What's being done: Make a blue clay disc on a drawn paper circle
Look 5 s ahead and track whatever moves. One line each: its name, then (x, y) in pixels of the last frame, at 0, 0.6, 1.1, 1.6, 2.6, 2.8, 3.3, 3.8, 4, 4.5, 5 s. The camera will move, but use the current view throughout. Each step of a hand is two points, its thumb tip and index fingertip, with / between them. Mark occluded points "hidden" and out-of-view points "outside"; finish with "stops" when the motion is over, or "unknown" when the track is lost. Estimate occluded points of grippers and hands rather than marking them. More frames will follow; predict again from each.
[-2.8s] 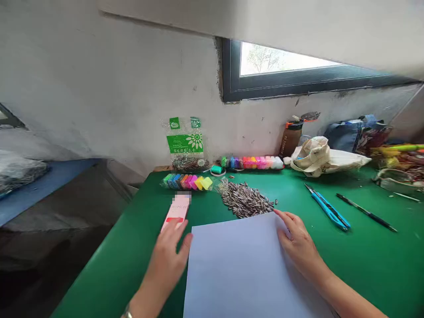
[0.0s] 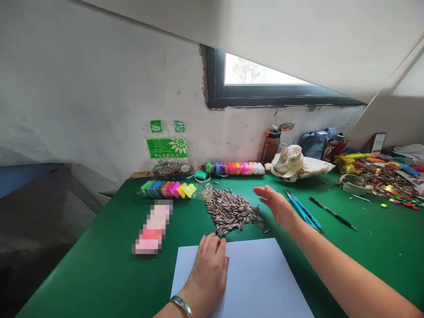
white paper sheet: (240, 281) (232, 276) stops
pile of sunflower seeds: (231, 210) (222, 213) (226, 210) (222, 210) (220, 210) (222, 210) (216, 214) (226, 212) stops
left hand: (223, 257)/(228, 241) (223, 249)/(224, 235) (237, 294)/(232, 254) unknown
right hand: (266, 187)/(253, 189) (224, 194)/(228, 189) (249, 208)/(248, 199) (233, 200)/(235, 193) (208, 185)/(205, 191) (229, 185)/(225, 184) (223, 198)/(221, 190) (199, 204)/(206, 193) (196, 204)/(205, 193) (201, 200)/(206, 189) (207, 201)/(210, 195)

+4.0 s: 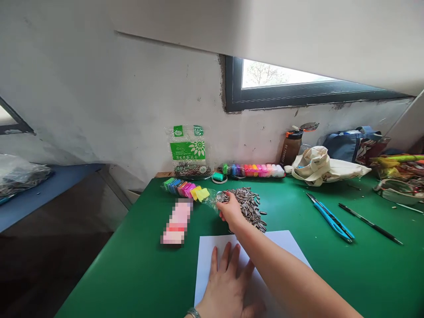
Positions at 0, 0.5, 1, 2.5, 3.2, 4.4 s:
clear plastic bag of colored clay: (189, 191) (194, 190) (196, 191) (213, 179) (218, 178) (223, 188)
left hand: (256, 309)/(255, 260) (208, 211)/(205, 191) (210, 199)/(211, 188) (206, 180)/(211, 173) (210, 182)/(218, 172) (214, 189)/(221, 181)
right hand: (217, 203)/(225, 192) (223, 198)/(226, 188) (228, 200)/(230, 195) (253, 187)/(254, 190) (266, 189)/(265, 186) (259, 195)/(257, 191)

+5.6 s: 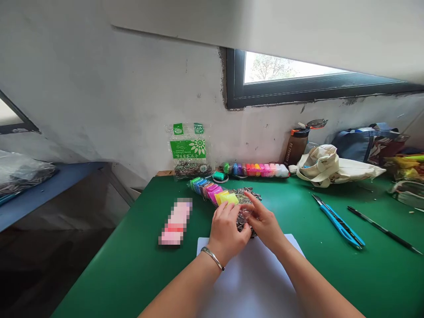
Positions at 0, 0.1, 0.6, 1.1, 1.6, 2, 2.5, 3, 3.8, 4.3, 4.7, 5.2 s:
left hand: (246, 224)/(244, 206) (245, 223)/(244, 207) (240, 214)/(245, 206) (244, 216)/(245, 212) (238, 211)/(241, 211) (241, 212)/(244, 215) (235, 209)/(234, 206) (226, 202)/(229, 215) (237, 213)/(239, 203) (212, 195)/(217, 198) (214, 196)/(217, 192) (213, 197)/(210, 189)
right hand: (245, 213)/(245, 193) (244, 212)/(243, 196) (244, 205)/(248, 196) (250, 205)/(247, 207) (238, 212)/(241, 197) (247, 208)/(242, 197) (243, 209)/(239, 198) (245, 213)/(236, 208) (232, 209)/(232, 210) (229, 201)/(225, 200) (233, 205)/(232, 206) (239, 208)/(232, 203)

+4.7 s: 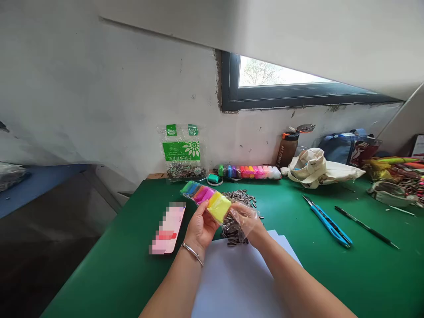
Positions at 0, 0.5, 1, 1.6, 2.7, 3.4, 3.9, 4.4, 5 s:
clear plastic bag of colored clay: (209, 200) (203, 196) (208, 195) (208, 200) (213, 200) (203, 196) (202, 193) (201, 193) (198, 198)
pale yellow clay packet: hidden hidden hidden hidden (236, 224) (223, 220) (223, 224) (222, 219) (220, 210)
left hand: (209, 200)/(212, 196) (208, 201)/(206, 193) (221, 203)/(212, 192) (225, 207)/(215, 196) (217, 200)/(216, 193) (206, 197)/(198, 187) (216, 201)/(210, 189) (199, 194)/(202, 190) (181, 195)/(187, 188)
right hand: (230, 210)/(229, 210) (236, 212)/(228, 208) (242, 203)/(226, 204) (243, 202)/(227, 200) (242, 211)/(235, 204) (245, 213)/(240, 213) (237, 213)/(233, 208) (241, 205)/(239, 204) (249, 205)/(247, 207)

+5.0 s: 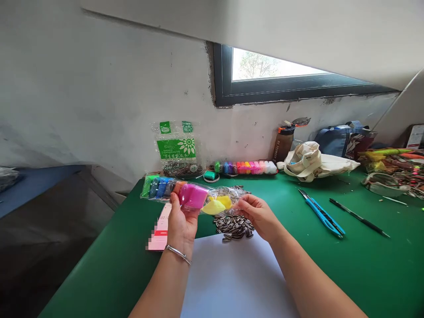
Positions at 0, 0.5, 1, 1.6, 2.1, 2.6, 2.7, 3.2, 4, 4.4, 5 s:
clear plastic bag of colored clay: (191, 195) (211, 195) (208, 190) (206, 188) (210, 187) (215, 184) (216, 185) (223, 190) (234, 190) (233, 194) (234, 190)
golden yellow clay packet: (224, 202) (236, 198) (228, 191) (219, 187) (222, 190) (222, 185) (223, 187) (240, 193) (242, 191) (228, 244) (228, 244)
pale yellow clay packet: (213, 207) (226, 194) (216, 190) (207, 186) (213, 182) (214, 179) (214, 181) (228, 189) (236, 182) (246, 197) (241, 231)
left hand: (174, 192)/(180, 186) (210, 200)/(210, 202) (239, 217)/(227, 195) (219, 205)/(219, 191) (208, 201)/(216, 190) (207, 192)/(212, 182) (212, 191)/(216, 182) (231, 219)/(213, 186) (221, 188)/(224, 171) (219, 179)/(223, 169) (233, 207)/(217, 176)
right hand: (241, 200)/(240, 203) (250, 191)/(252, 198) (240, 204)/(237, 199) (225, 190)/(225, 194) (234, 188)/(230, 190) (225, 189)/(224, 181) (223, 191)/(222, 184) (230, 196)/(229, 186) (236, 194)/(244, 188) (244, 193)/(247, 189) (242, 192)/(240, 190)

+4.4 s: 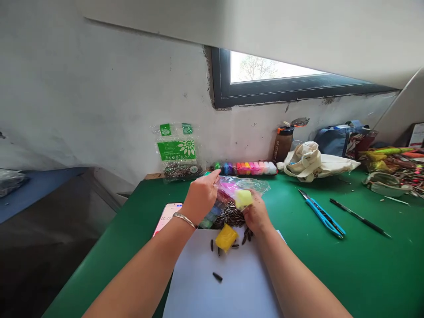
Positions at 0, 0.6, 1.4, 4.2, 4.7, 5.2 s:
clear plastic bag of colored clay: (232, 194) (233, 191) (235, 178) (258, 224) (260, 225) (240, 183)
pale yellow clay packet: (243, 198) (238, 231) stops
magenta clay packet: hidden (232, 193) (228, 186) (266, 300) stops
blue clay packet: hidden hidden hidden (234, 204) (240, 219) (237, 230)
left hand: (218, 180)/(222, 170) (232, 207)/(216, 177) (229, 197)/(215, 179) (228, 178)/(232, 181) (229, 176)/(235, 178) (204, 163)/(214, 167)
right hand: (243, 193)/(246, 190) (241, 193)/(240, 191) (232, 195)/(231, 197) unknown

